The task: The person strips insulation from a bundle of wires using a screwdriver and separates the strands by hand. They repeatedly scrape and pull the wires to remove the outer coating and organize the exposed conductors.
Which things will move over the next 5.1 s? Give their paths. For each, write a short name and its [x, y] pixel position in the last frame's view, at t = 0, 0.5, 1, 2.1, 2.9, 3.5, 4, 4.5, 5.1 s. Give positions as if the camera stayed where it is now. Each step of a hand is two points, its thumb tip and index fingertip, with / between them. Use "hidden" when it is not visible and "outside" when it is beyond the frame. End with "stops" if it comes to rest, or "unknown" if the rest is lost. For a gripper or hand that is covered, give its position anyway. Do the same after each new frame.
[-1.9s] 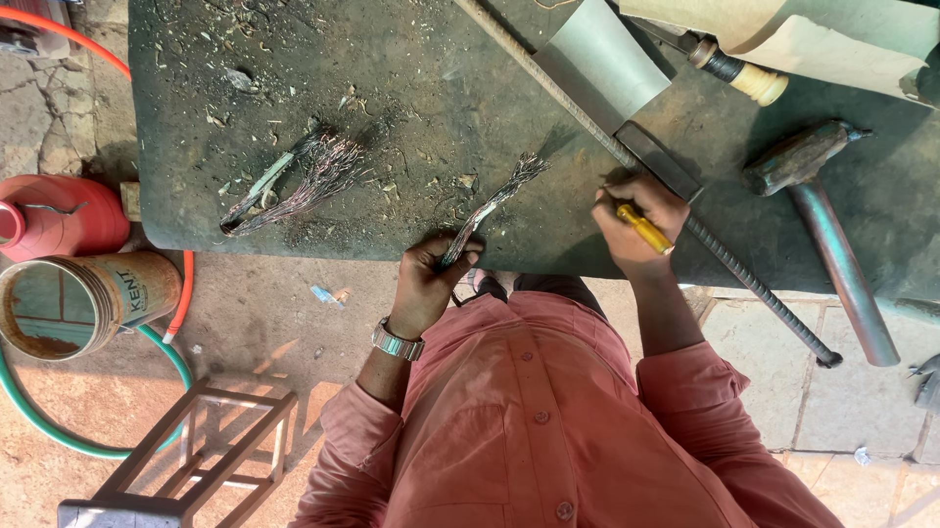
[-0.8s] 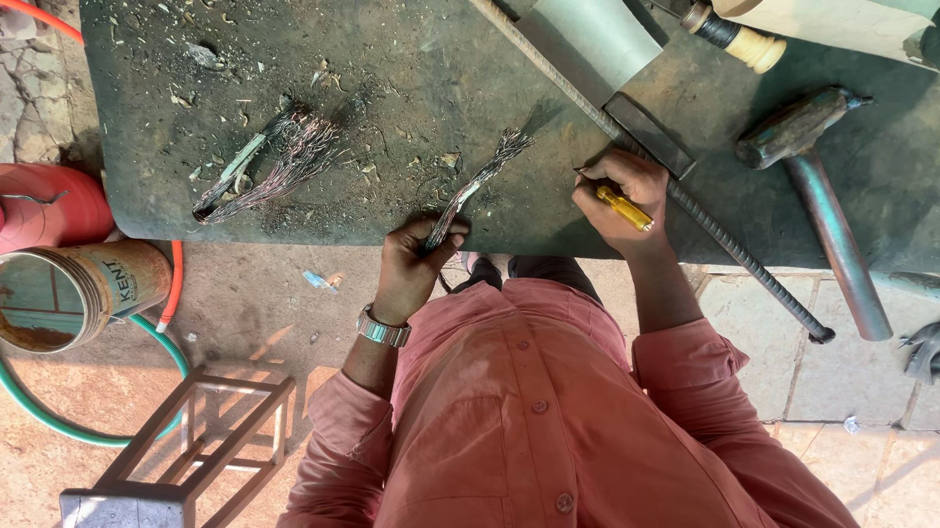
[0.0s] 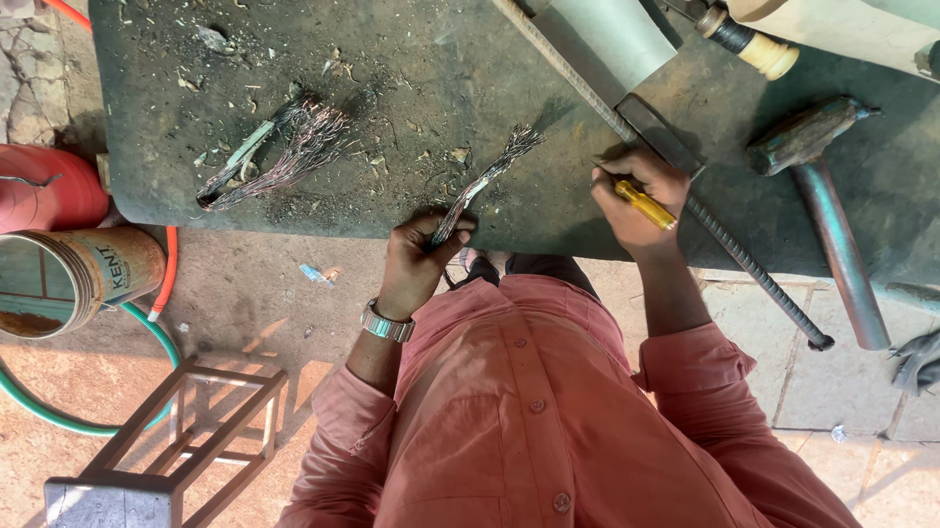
yellow-handled screwdriver: [639, 199] [665, 178] [635, 184] [664, 184] [638, 182] [643, 187] [644, 192] [661, 189] [671, 198]
flat metal bar with bent end: [661, 135] [669, 108] [692, 112] stops
long ribbed steel rod: [623, 129] [640, 109] [648, 107] stops
curved grey sheet: [605, 40] [626, 26] [630, 8] stops
right hand: [597, 173]/[605, 167] [627, 145]/[635, 136] [596, 167]/[598, 157] [615, 162]/[620, 153] [604, 172]/[615, 155] [611, 171]/[621, 157] [611, 173]/[623, 165] [625, 170]/[635, 164] [642, 175]/[652, 164]

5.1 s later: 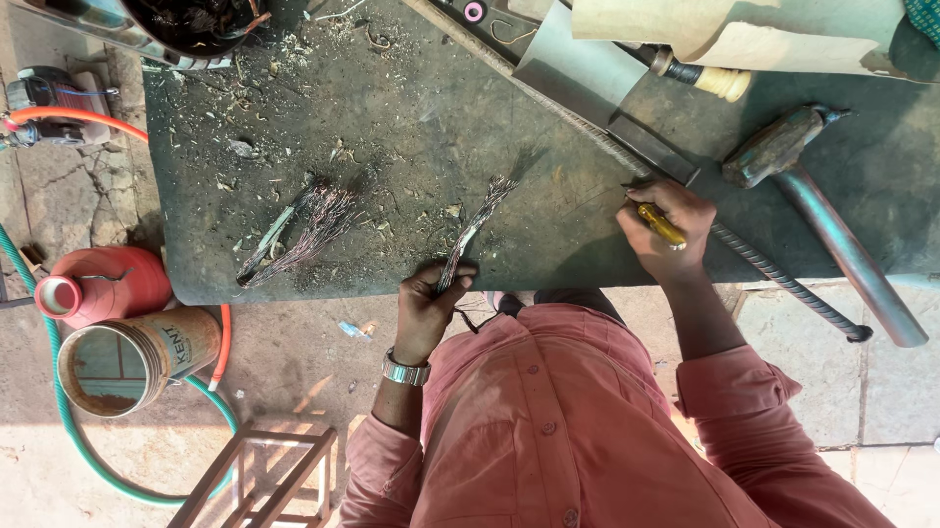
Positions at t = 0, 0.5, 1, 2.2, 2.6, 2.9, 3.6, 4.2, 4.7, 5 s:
slim copper wire bundle: [472, 232] [470, 231] [470, 229] [359, 252] [461, 202] [472, 181] [605, 239] [605, 289] [616, 244] [625, 250]
yellow-handled screwdriver: [656, 220] [611, 230] [613, 231] hidden [496, 139] [524, 136] [630, 251] [664, 288] [666, 248] [689, 235]
left hand: [468, 282]/[471, 272] [468, 282]/[471, 271] [470, 280]/[472, 268] [385, 300]/[406, 294] [464, 259]/[454, 241] [487, 244]/[481, 238] [578, 286]/[577, 286] [571, 308]/[567, 319] [588, 286]/[590, 305] [599, 291]/[593, 303]
right hand: [626, 201]/[634, 191] [579, 220]/[581, 209] [579, 218]/[584, 211] [480, 164]/[483, 166] [454, 183]/[465, 188] [489, 187]/[488, 178] [598, 250]/[598, 267] [616, 298]/[616, 308] [634, 261]/[628, 233] [657, 228]/[646, 233]

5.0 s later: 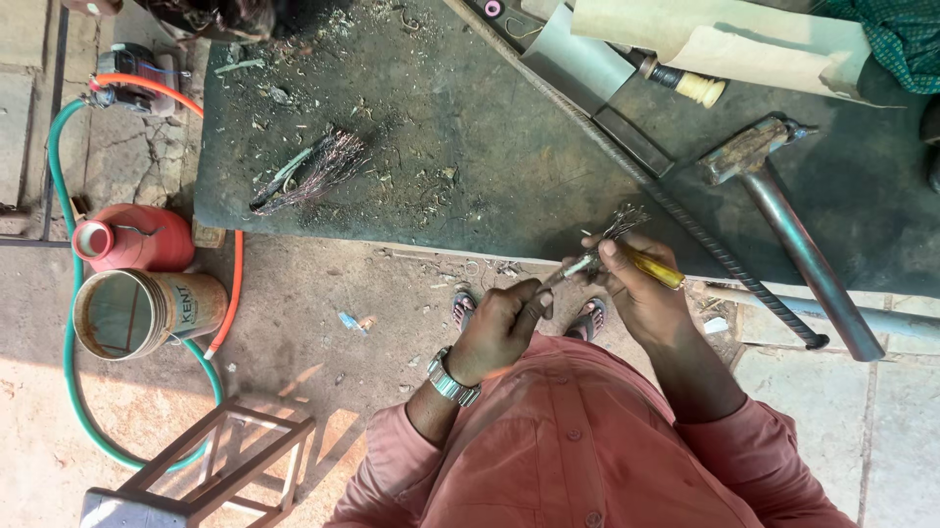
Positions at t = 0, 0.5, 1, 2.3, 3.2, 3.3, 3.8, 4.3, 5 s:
slim copper wire bundle: [579, 265] [573, 269] [579, 251] [579, 240] [527, 219] [539, 208] [634, 190] [758, 236] [756, 246]
yellow-handled screwdriver: [648, 264] [630, 265] [619, 279] [620, 252] [503, 125] stops
flat metal bar with bent end: [634, 141] [634, 141] [634, 141] [634, 141] [633, 125] [627, 127] [768, 151] [853, 263] [882, 259]
left hand: [549, 301]/[545, 315] [552, 296]/[551, 300] [554, 285]/[548, 294] [545, 277]/[542, 270] [516, 255]/[515, 269] [523, 242]/[523, 261] [606, 226]/[600, 233] [729, 259]/[713, 273] [729, 265]/[712, 280]
right hand: [611, 248]/[601, 252] [586, 248]/[576, 247] [576, 256]/[573, 249] [570, 250]/[583, 228] [622, 144]/[635, 117] [625, 148]/[637, 129] [758, 180]/[770, 166] [824, 285]/[846, 275] [826, 261]/[867, 248]

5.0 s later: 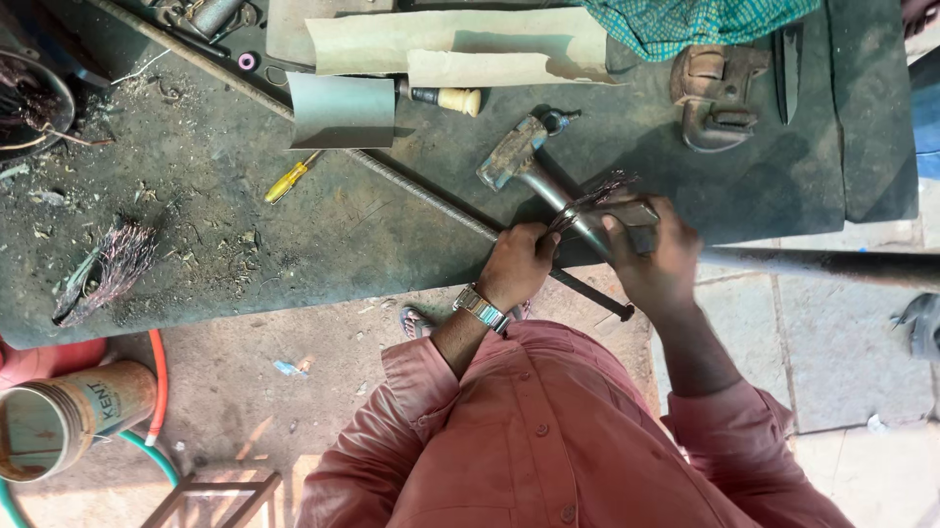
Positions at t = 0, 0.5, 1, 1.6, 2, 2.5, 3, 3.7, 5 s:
flat metal bar with bent end: [634, 214] [642, 205] [645, 193] [646, 195] [659, 205] [634, 182] [654, 187] [630, 184] [647, 183]
left hand: [557, 234]/[550, 252] [557, 231]/[552, 246] [557, 228]/[554, 239] [554, 224]/[553, 235] [557, 226]/[555, 243] [556, 226]/[554, 239] [553, 227]/[554, 239] [557, 227]/[560, 235] [564, 223]/[567, 226]
right hand: [614, 218]/[637, 199] [629, 208]/[644, 198] [629, 195]/[649, 187] [626, 200]/[638, 190] [637, 204]/[652, 202] [625, 192]/[644, 179] [626, 190]/[657, 181] [605, 192]/[626, 194] [621, 188]/[637, 179]

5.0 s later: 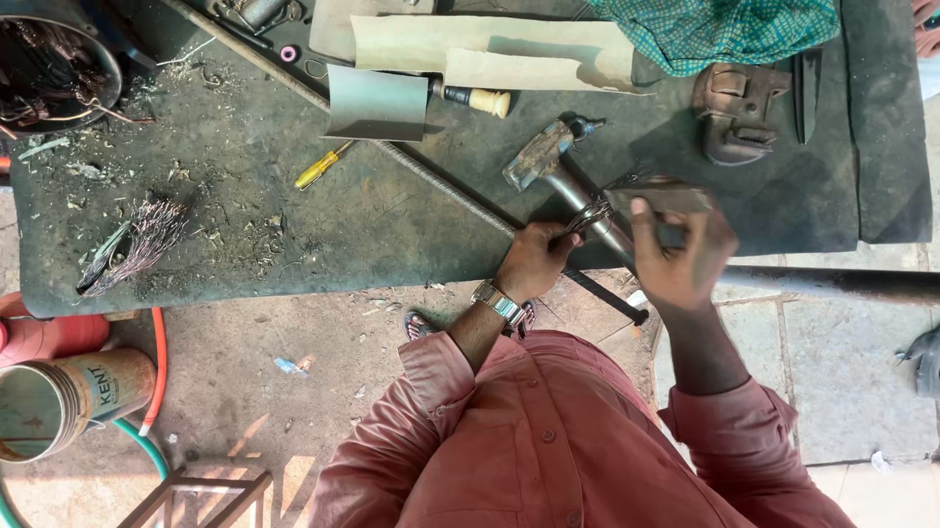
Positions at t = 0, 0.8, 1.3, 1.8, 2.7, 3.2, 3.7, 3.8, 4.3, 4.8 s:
slim copper wire bundle: [590, 216] [587, 204] [534, 205] [507, 235] [399, 273] [448, 277] [447, 270] [450, 270] [451, 273] [430, 262]
flat metal bar with bent end: [660, 201] [677, 190] [671, 150] [616, 183] stops
left hand: [574, 238]/[576, 242] [567, 234]/[564, 242] [529, 251]/[524, 238] [484, 283]/[481, 273] [381, 300]/[388, 293] [394, 309]/[401, 303] [413, 301]/[415, 296] [415, 304]/[418, 298] [413, 309]/[404, 304] [391, 298]/[398, 290]
right hand: [634, 204]/[650, 197] [662, 192]/[688, 175] [651, 179]/[667, 161] [492, 280]/[473, 247] [389, 290]/[381, 255] [448, 292]/[448, 295] [480, 287]/[464, 271] [472, 291]/[458, 274] [441, 295]/[435, 280] [432, 293]/[434, 276]

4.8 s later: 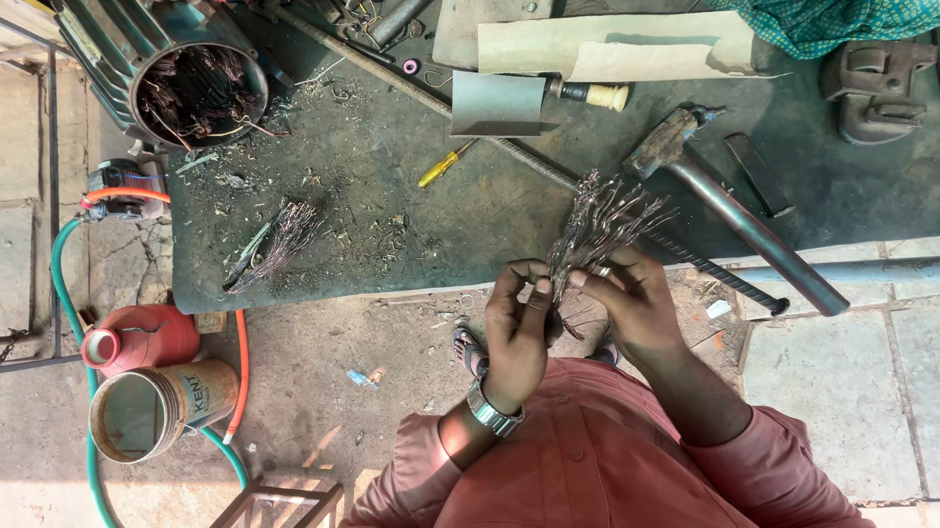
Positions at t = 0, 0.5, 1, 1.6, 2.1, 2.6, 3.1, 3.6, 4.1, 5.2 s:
slim copper wire bundle: [580, 249] [590, 255] [574, 247] [588, 258] [589, 262] [590, 264] [591, 262] [590, 262] [594, 265] [574, 262]
left hand: [546, 280]/[551, 274] [545, 280]/[546, 278] [541, 280]/[543, 278] [552, 289]/[549, 289] [549, 290]/[549, 291] [547, 293]/[548, 293] [548, 291]/[550, 293] [558, 299]/[555, 296] [561, 299]/[569, 303] [534, 289]/[540, 286]
right hand: [576, 281]/[578, 265] [566, 277]/[560, 265] [565, 282]/[566, 273] [562, 284]/[563, 282] [561, 287]/[562, 289] [561, 289]/[558, 287] [564, 288]/[571, 299] [565, 288]/[567, 298] [565, 287]/[564, 287] [564, 293]/[559, 269]

